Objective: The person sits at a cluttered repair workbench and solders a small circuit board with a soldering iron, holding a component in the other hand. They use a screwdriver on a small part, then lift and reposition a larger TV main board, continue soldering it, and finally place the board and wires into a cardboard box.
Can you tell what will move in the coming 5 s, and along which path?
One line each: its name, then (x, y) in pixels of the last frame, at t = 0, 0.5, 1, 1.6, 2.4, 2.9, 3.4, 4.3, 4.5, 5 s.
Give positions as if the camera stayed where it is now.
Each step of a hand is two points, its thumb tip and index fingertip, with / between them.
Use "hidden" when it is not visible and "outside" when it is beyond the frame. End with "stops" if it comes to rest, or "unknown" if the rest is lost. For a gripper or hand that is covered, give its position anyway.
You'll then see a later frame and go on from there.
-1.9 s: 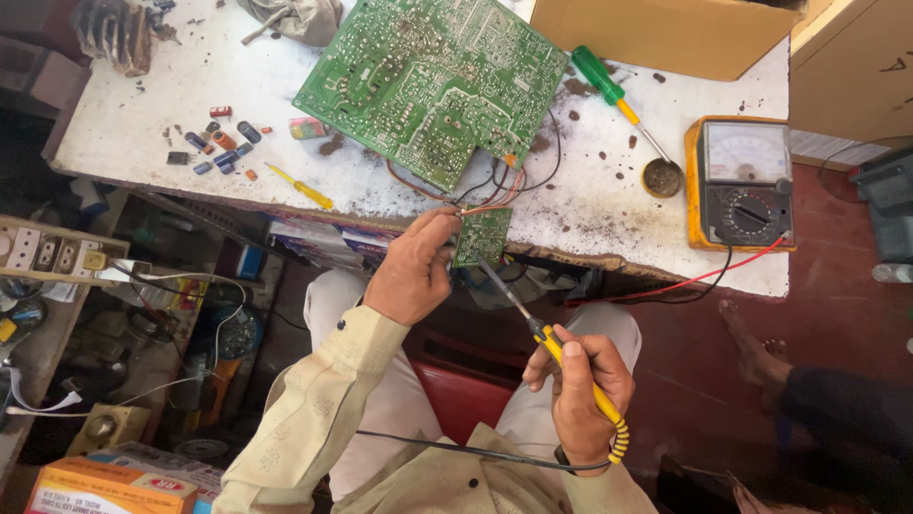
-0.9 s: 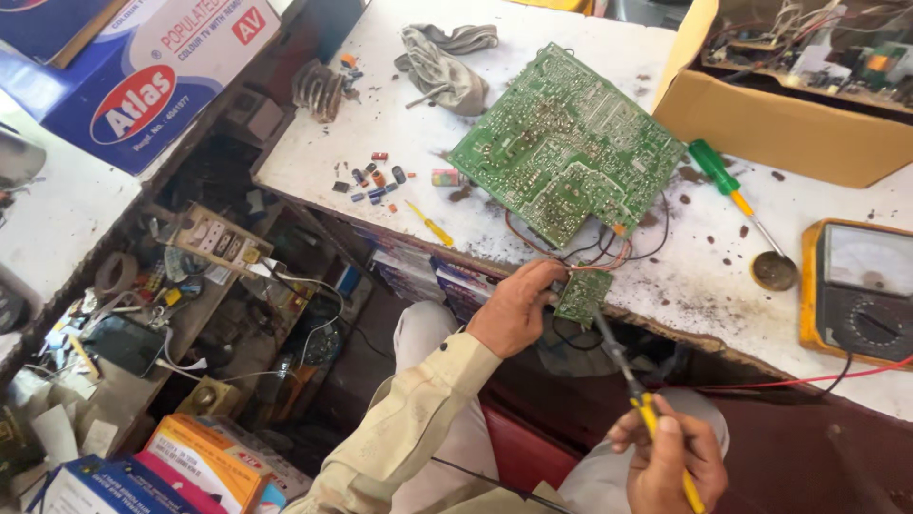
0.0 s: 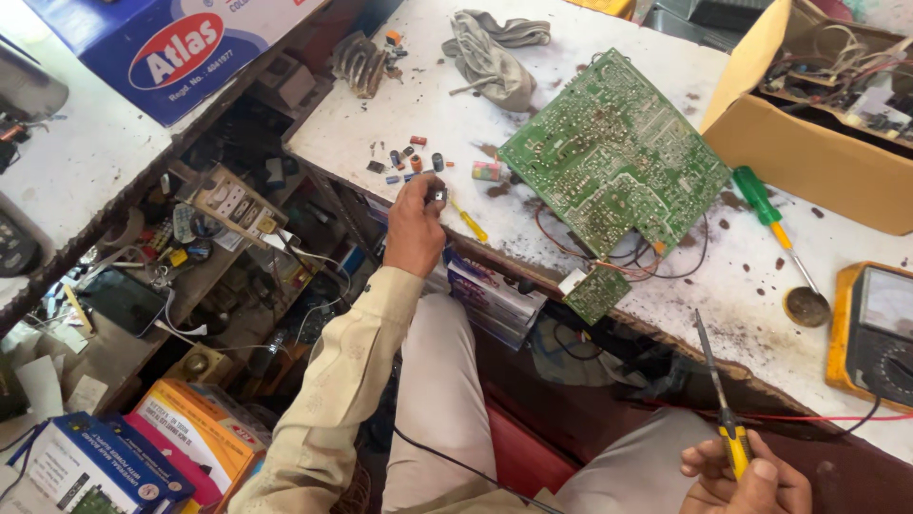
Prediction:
yellow soldering iron: (735, 443) (742, 452) (739, 460) (557, 394) (309, 113) (335, 128) stops
large TV main board: (613, 154) (613, 154) (613, 154) (613, 154) (613, 154) (613, 154) (613, 155) (734, 73) (809, 42) (776, 237)
small green circuit board: (596, 294) (596, 294) (596, 294) (596, 294) (596, 294) (596, 294) (635, 277) hidden hidden outside
small brown board with white socket: hidden hidden hidden hidden hidden hidden hidden hidden (552, 72) (582, 188)
left hand: (435, 201)/(436, 175) (428, 183)/(439, 157) (432, 176)/(455, 161) (510, 395)/(518, 387) (305, 121)/(299, 105) (425, 157)/(408, 130) (567, 172)/(564, 167) outside (771, 122)/outside (725, 381)/(815, 380)
right hand: (768, 466)/(745, 448) (773, 477)/(751, 460) (775, 484)/(755, 466) (544, 404)/(571, 382) (583, 392)/(585, 379) (559, 336)/(620, 288) (641, 305)/(652, 298) (679, 265)/(662, 258) outside/(782, 213) outside/(858, 314)

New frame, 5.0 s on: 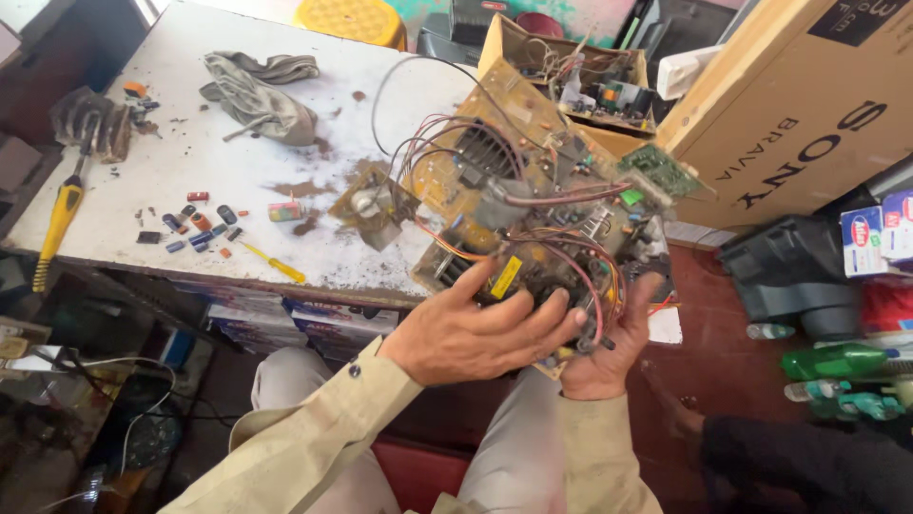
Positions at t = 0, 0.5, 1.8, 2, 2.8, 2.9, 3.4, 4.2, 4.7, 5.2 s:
large TV main board: (531, 207) (551, 219) (520, 250) (509, 236) (497, 244) (498, 244) (501, 244) stops
small green circuit board: (660, 171) (689, 202) (647, 214) (635, 211) (621, 209) (623, 209) (626, 210) (632, 216) (633, 222) (637, 214)
small brown board with white socket: (374, 204) (425, 218) (371, 283) (358, 276) (354, 260) (359, 262) (365, 270) (371, 270) (376, 271) (381, 262)
left hand: (530, 335)/(580, 310) (438, 373)/(398, 320) (330, 296)/(344, 297) (317, 301)/(331, 291) (315, 278)/(325, 274) (321, 281)/(333, 276) (336, 291)/(349, 288) (356, 298)/(365, 286) (365, 304)/(365, 277) (379, 304)/(331, 260)
right hand: (659, 282)/(607, 248) (637, 287)/(596, 260) (604, 313)/(585, 284) (591, 303)/(555, 280) (588, 292)/(534, 269) (587, 292)/(533, 269) (590, 293)/(540, 265) (594, 299)/(539, 273) stops

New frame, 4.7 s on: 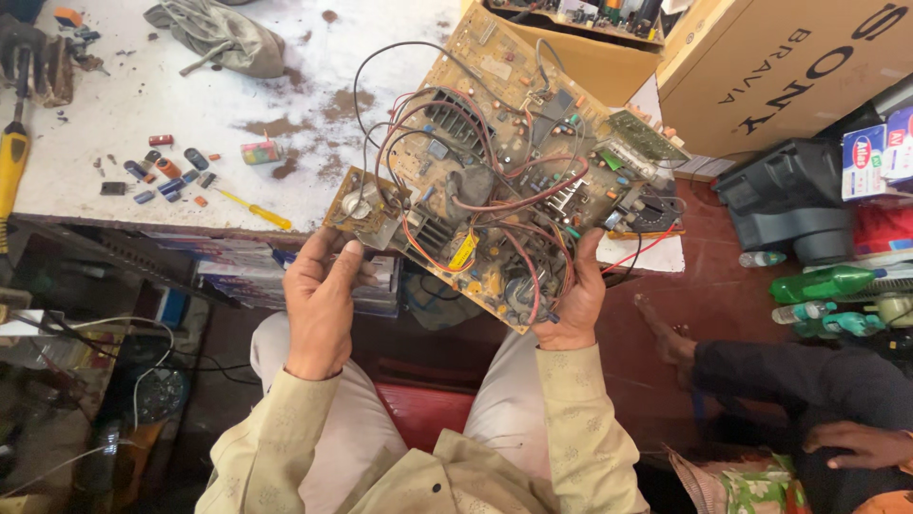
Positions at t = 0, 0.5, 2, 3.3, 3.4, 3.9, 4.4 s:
large TV main board: (508, 171) (509, 172) (527, 166) (491, 145) (449, 128) (394, 96) (412, 123)
small green circuit board: (646, 140) (652, 131) hidden hidden (444, 0) (417, 8) (390, 17)
small brown board with white socket: (367, 210) (371, 199) (404, 184) (390, 172) (375, 177) hidden hidden
left hand: (358, 246)/(355, 217) (373, 245)/(316, 201) (496, 234)/(502, 212) (478, 201)/(476, 183) (446, 175)/(450, 157) (394, 153)/(400, 120) (360, 181)/(378, 149)
right hand: (602, 232)/(545, 205) (605, 229)/(540, 206) (595, 222)/(554, 195) (485, 166)/(487, 150) (423, 140)/(456, 109) (284, 126)/(335, 62) (83, 294)/(12, 258)

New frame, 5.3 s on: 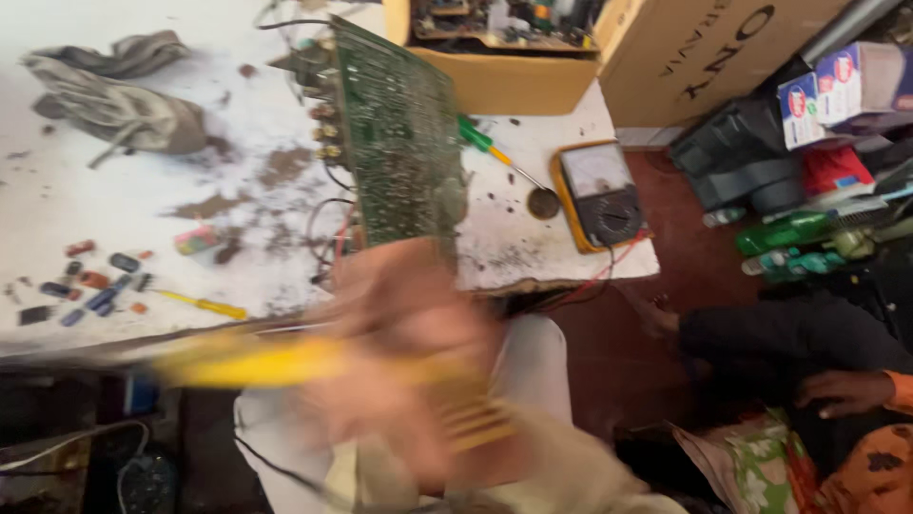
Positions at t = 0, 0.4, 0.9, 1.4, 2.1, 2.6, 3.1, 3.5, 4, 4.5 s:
yellow soldering iron: (264, 361) (666, 272) (611, 243) (540, 291) (499, 291) (491, 297) (476, 307) (476, 312) stops
large TV main board: (399, 150) (391, 177) (393, 173) (389, 180) (388, 184) (387, 180) (389, 179) (386, 179) (391, 179) (393, 176)
left hand: (382, 236)/(395, 203) (359, 242)/(375, 208) (352, 243)/(356, 207) (359, 239)/(353, 200) (364, 240)/(367, 203) (364, 239)/(365, 209) (373, 242)/(369, 205) (365, 240)/(366, 205) (355, 234)/(354, 191) (385, 235)/(352, 192)
right hand: (400, 352)/(373, 331) (689, 269)/(682, 266) (613, 234)/(610, 240) (563, 284)/(546, 284) (515, 284)/(503, 291) (508, 289)/(491, 295) (492, 304)/(474, 304) (490, 307)/(469, 314) (486, 313)/(472, 318) (487, 312)/(473, 321)

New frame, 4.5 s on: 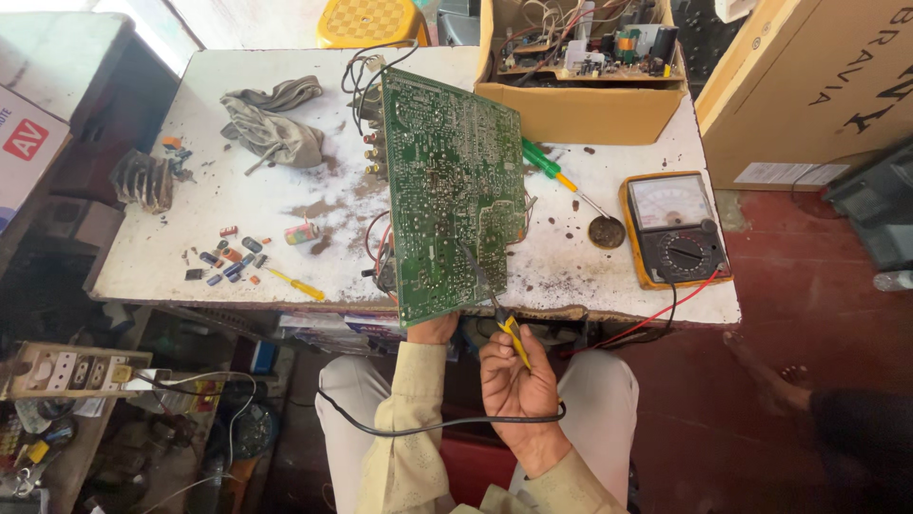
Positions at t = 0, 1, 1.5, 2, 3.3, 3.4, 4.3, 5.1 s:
yellow soldering iron: (511, 331) (522, 327) (629, 354) (591, 349) (525, 340) stops
left hand: (437, 243)/(418, 205) (435, 243)/(410, 207) (421, 253)/(432, 221) (425, 245)/(412, 214) (429, 248)/(425, 217) (431, 249)/(425, 216) (437, 250)/(425, 217) (439, 244)/(432, 211)
right hand: (528, 330)/(511, 335) (540, 323)/(524, 325) (653, 357)/(636, 347) (614, 346)/(594, 346) (543, 337)/(524, 340) stops

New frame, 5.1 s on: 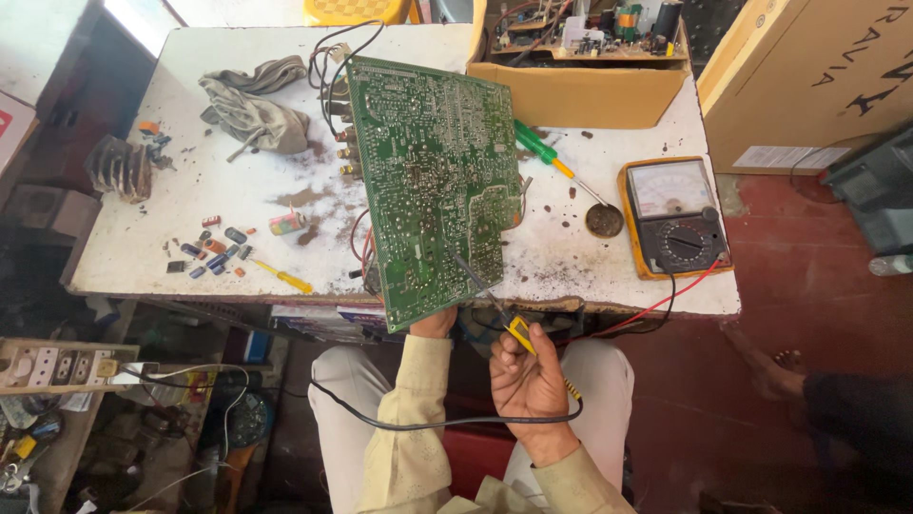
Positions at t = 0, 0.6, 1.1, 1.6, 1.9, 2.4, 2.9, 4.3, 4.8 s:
yellow soldering iron: (519, 331) (571, 331) (628, 333) (520, 268) (537, 259) (560, 255) (672, 264) (753, 269) (711, 279)
large TV main board: (432, 186) (443, 179) (442, 181) (475, 192) (479, 188) (501, 187) (595, 179) (620, 173) (598, 181)
small green circuit board: hidden hidden hidden (448, 61) (454, 54) (481, 43) (628, 42) (700, 58) (648, 39)
small brown board with white socket: hidden hidden hidden (409, 234) (399, 243) (406, 242) (453, 239) (510, 255) (477, 254)
left hand: (431, 234)/(423, 200) (441, 240)/(428, 204) (452, 235)/(439, 200) (489, 255)/(463, 213) (371, 268)/(366, 260) (411, 271)/(410, 257) (533, 279)/(522, 220) (595, 286)/(598, 236) (580, 278)/(581, 250)
right hand: (537, 326)/(519, 339) (596, 331)/(571, 330) (669, 355)/(639, 330) (462, 291)/(486, 284) (488, 277)/(510, 283) (507, 275)/(535, 283) (632, 286)/(658, 292) (725, 282)/(756, 279) (681, 282)/(705, 298)

